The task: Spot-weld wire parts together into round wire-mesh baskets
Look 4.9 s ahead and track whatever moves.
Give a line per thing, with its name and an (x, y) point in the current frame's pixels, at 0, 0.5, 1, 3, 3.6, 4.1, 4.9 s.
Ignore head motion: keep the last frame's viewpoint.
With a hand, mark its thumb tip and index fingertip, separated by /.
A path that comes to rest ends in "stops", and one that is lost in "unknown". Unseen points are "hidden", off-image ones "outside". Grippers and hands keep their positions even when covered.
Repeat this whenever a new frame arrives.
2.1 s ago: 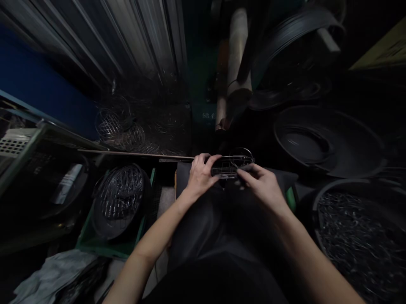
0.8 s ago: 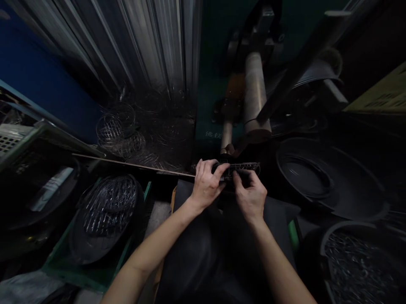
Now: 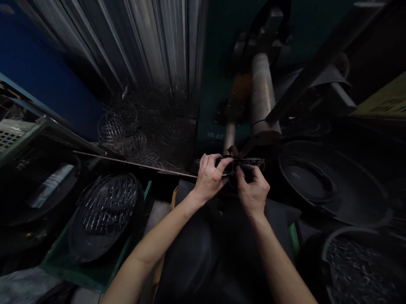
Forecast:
round wire-mesh basket: (232, 166) (233, 165) (239, 193) (235, 199) (238, 191) (231, 186) (234, 175)
left hand: (226, 174)/(231, 158) (228, 172)/(228, 156) (231, 195)/(232, 165) (214, 207)/(226, 183) (215, 196)/(236, 180) (213, 190)/(233, 176) (214, 183)/(230, 167)
right hand: (238, 167)/(239, 167) (242, 171)/(239, 168) outside unknown

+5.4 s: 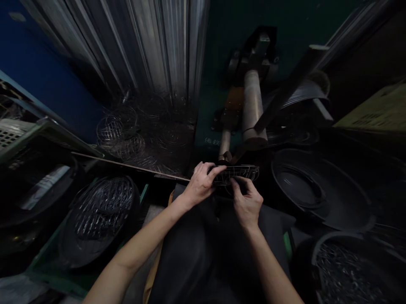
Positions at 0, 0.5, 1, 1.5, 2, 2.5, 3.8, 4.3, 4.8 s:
round wire-mesh basket: (228, 174) (227, 172) (228, 173) (228, 171) (225, 168) (229, 219) (229, 214) (227, 201) (231, 196)
right hand: (233, 179)/(232, 179) (232, 178)/(231, 177) (232, 178)/(232, 177) (231, 176)/(232, 175) (236, 180)/(236, 176) (336, 288)/(342, 294) (330, 284)/outside (330, 303)/outside (314, 263)/(311, 259)

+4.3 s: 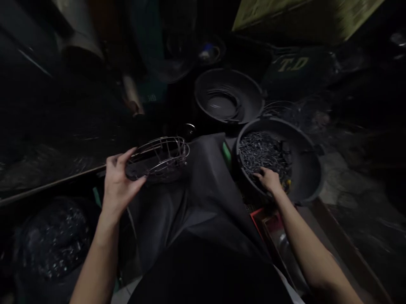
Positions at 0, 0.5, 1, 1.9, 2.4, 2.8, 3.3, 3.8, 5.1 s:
round wire-mesh basket: (154, 158) (155, 151) (150, 146) (142, 142) (141, 136) (138, 133) (143, 131) (142, 129) (149, 149)
left hand: (146, 173)/(136, 148) (144, 168)/(142, 142) (142, 156)/(146, 136) (135, 155)/(137, 134) (136, 148)/(133, 128) (135, 146)/(130, 127) (136, 145)/(133, 125) (138, 143)/(131, 124) (137, 161)/(124, 146)
right hand: (254, 172)/(258, 173) (232, 159)/(233, 157) (155, 147)/(165, 149) (146, 143)/(154, 145) (148, 139)/(151, 139) (146, 138)/(148, 137) (147, 137)/(151, 135) (146, 135)/(149, 133) unknown

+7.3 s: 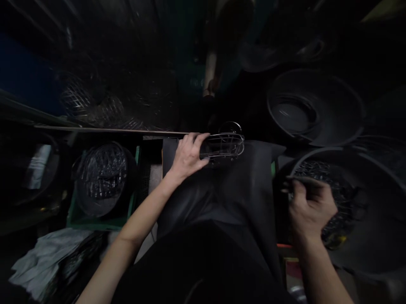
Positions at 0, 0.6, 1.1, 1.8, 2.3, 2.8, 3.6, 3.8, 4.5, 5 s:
round wire-mesh basket: (214, 146) (214, 146) (216, 145) (210, 128) (206, 114) (206, 109) (205, 105) (204, 104) (206, 136) (212, 155)
small bent wire piece: (287, 186) (272, 183) (267, 187) (216, 130) (212, 115) (212, 109) (211, 106) (211, 104) hidden hidden
left hand: (205, 157)/(208, 135) (204, 155)/(205, 133) (206, 155)/(207, 133) (209, 139)/(210, 119) (205, 126)/(207, 105) (204, 121)/(206, 101) (204, 114)/(203, 98) (204, 115)/(203, 98) (214, 143)/(221, 120) (200, 165)/(196, 135)
right hand: (288, 182)/(288, 181) (283, 175)/(287, 178) (270, 175)/(268, 177) (219, 133)/(218, 133) (215, 119)/(215, 121) (213, 116)/(214, 114) (213, 111)/(213, 110) (213, 110)/(214, 110) (302, 172)/(306, 175) unknown

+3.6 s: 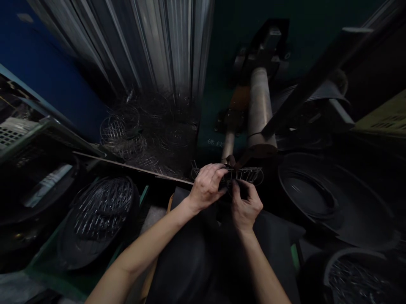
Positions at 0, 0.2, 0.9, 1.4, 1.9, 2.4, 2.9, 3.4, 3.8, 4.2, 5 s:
round wire-mesh basket: (228, 176) (228, 174) (226, 206) (229, 228) (236, 225) (231, 212) (231, 209) (226, 192) (226, 183) (228, 179) (231, 173)
left hand: (226, 184)/(228, 172) (226, 184)/(228, 172) (234, 216)/(243, 196) (214, 234)/(215, 199) (215, 227)/(217, 202) (218, 218)/(221, 194) (224, 216)/(231, 199) (221, 201)/(225, 187) (224, 190)/(225, 179) (225, 185)/(225, 175) (225, 179)/(224, 169)
right hand: (235, 183)/(235, 180) (236, 183)/(235, 181) (344, 284)/(351, 290) unknown

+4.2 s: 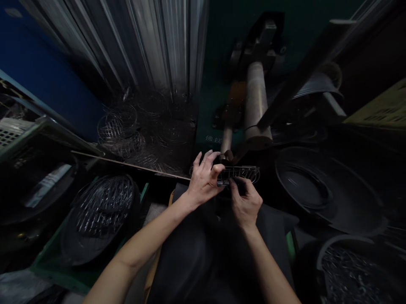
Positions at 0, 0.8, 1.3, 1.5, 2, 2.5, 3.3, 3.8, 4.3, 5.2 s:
round wire-mesh basket: (226, 174) (229, 167) (214, 219) (190, 227) (181, 230) (183, 232) (275, 259) (303, 242) (317, 205) (304, 191)
left hand: (223, 179)/(223, 170) (223, 174)/(222, 164) (186, 231)/(189, 223) (156, 237)/(156, 238) (135, 232)/(135, 220) (141, 231)/(141, 223) (205, 206)/(203, 195) (219, 181)/(219, 177) (226, 152)/(223, 161) (233, 161)/(224, 159)
right hand: (232, 181)/(232, 180) (235, 179)/(235, 176) (284, 228)/(283, 221) (238, 211)/(236, 205) (210, 218)/(215, 217) (214, 231)/(218, 230) (350, 291)/(354, 298) outside/(404, 264) outside unknown

